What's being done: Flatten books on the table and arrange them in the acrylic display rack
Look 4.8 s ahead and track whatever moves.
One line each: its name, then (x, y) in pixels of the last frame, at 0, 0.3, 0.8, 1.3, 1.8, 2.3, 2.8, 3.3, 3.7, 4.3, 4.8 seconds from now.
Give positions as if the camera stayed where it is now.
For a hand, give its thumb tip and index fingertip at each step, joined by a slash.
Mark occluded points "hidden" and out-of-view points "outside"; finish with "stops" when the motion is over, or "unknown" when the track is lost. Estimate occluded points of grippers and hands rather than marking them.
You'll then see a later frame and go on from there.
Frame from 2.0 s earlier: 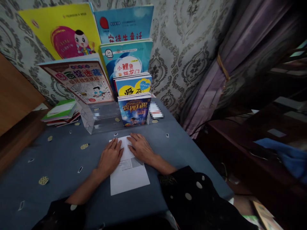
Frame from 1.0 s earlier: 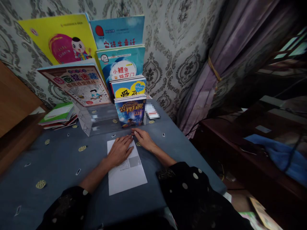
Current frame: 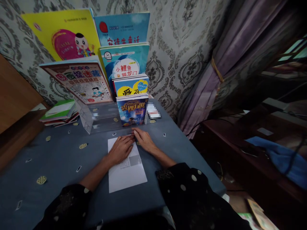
left hand: (133, 145)/(139, 140) (133, 148)/(139, 143) (135, 165)/(142, 161) (138, 193)/(150, 188) (124, 167)/(131, 158) (108, 151)/(113, 144) (104, 197)/(116, 186) (102, 207)/(110, 206) (103, 205)/(117, 194) (134, 196)/(142, 187) (137, 167)/(146, 165)
right hand: (134, 131)/(130, 129) (133, 132)/(130, 131) (134, 134)/(129, 132) (134, 134)/(129, 132) (134, 134)/(129, 133) (126, 144)/(125, 139) (126, 144)/(125, 138) (90, 193)/(92, 171) (119, 180)/(119, 160) (130, 171)/(128, 152) (135, 165)/(134, 149)

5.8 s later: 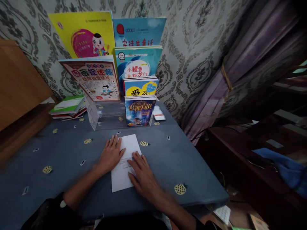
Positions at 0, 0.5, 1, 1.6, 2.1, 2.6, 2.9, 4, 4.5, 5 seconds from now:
white booklet with grey band: (127, 161) (126, 172) (125, 191) (121, 151) (119, 156) (121, 161) stops
left hand: (123, 148)/(121, 139) (119, 166)/(118, 150) (118, 182)/(121, 162) (106, 161)/(113, 155) (108, 153)/(106, 145) (109, 153)/(109, 143) (111, 149)/(112, 141) (128, 142)/(133, 136) stops
right hand: (132, 173)/(127, 162) (129, 193)/(126, 170) (145, 206)/(130, 199) (135, 146)/(135, 153) (130, 140)/(131, 141) (132, 149)/(127, 147) (131, 148)/(127, 149) (130, 148)/(127, 149) (130, 144)/(126, 137) (131, 146)/(126, 139)

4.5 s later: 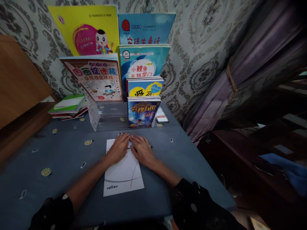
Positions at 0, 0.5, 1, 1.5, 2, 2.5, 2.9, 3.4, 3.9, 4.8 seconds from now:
white booklet with grey band: (123, 164) (123, 164) (123, 164) (123, 164) (123, 164) (123, 164) (123, 164) (121, 155) (121, 151) (122, 151)
left hand: (127, 143)/(132, 137) (127, 143)/(133, 137) (127, 143)/(133, 138) (128, 143)/(133, 138) (131, 149)/(135, 143) (132, 173)/(139, 165) (132, 183)/(141, 173) (131, 164)/(138, 156) (131, 159)/(137, 152) (131, 193)/(137, 174)
right hand: (132, 146)/(127, 139) (133, 148)/(128, 141) (135, 156)/(129, 149) (142, 180)/(132, 171) (142, 184)/(133, 175) (145, 182)/(135, 171) (142, 187)/(138, 166) (138, 177)/(134, 155) (132, 138)/(128, 132) (131, 141)/(127, 134)

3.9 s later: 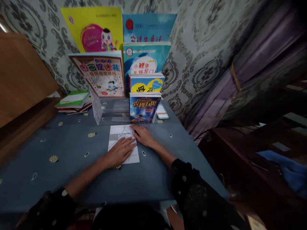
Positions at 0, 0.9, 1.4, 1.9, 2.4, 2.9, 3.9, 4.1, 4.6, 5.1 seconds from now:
white booklet with grey band: (123, 144) (123, 143) (123, 143) (124, 144) (132, 145) (130, 142) (112, 129) (102, 95) (99, 72) (103, 81)
left hand: (132, 150)/(138, 145) (131, 180)/(136, 163) (116, 169)/(117, 152) (114, 132)/(113, 124) (118, 135)/(119, 132) (119, 141)/(123, 140) (95, 123)/(103, 123) (83, 92)/(91, 91) (79, 66)/(83, 64) (89, 77)/(94, 78)
right hand: (133, 132)/(129, 127) (132, 134)/(128, 128) (132, 135)/(129, 129) (133, 135)/(129, 129) (133, 135)/(129, 129) (134, 130)/(133, 124) (123, 120)/(124, 125) (115, 93)/(118, 101) (110, 71)/(111, 76) (111, 86)/(113, 69)

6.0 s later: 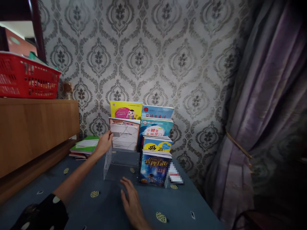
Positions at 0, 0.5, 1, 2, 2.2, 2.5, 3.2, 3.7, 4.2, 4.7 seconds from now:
green booklet: (86, 144) (86, 144) (86, 144) (89, 143) (89, 143) (88, 147) (89, 150) (76, 188) outside (115, 226)
left hand: (113, 134)/(113, 137) (101, 143)/(102, 144) (89, 155)/(87, 153) (90, 152)/(91, 153) (90, 150)/(91, 151) (86, 155)/(89, 153) (89, 162)/(92, 157) (67, 215)/(73, 207) outside outside
right hand: (123, 192)/(120, 181) (121, 198)/(119, 189) (121, 200)/(118, 192) (121, 200)/(118, 195) (121, 200)/(118, 195) (120, 200)/(117, 196) (120, 200)/(116, 196) (119, 199)/(115, 196) (118, 200)/(113, 198) (133, 203)/(128, 196)

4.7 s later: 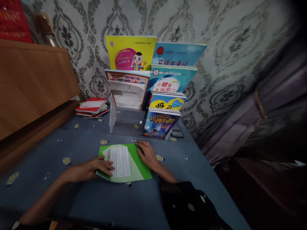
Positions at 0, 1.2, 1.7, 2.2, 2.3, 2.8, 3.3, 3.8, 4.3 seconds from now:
green booklet: (123, 162) (132, 157) stops
left hand: (103, 175)/(112, 175) (150, 154)/(151, 146) (154, 165)/(152, 154) (153, 174)/(153, 167) (153, 173)/(154, 167) (152, 170)/(156, 168) (152, 171)/(156, 170) (150, 170)/(156, 168) (138, 158)/(140, 148)
right hand: (138, 149)/(134, 145) (153, 149)/(148, 144) (152, 151)/(148, 144) (151, 158)/(148, 152) (152, 160)/(147, 154) (152, 162)/(148, 156) (151, 164)/(148, 156) (151, 174)/(147, 154) (152, 179)/(146, 155)

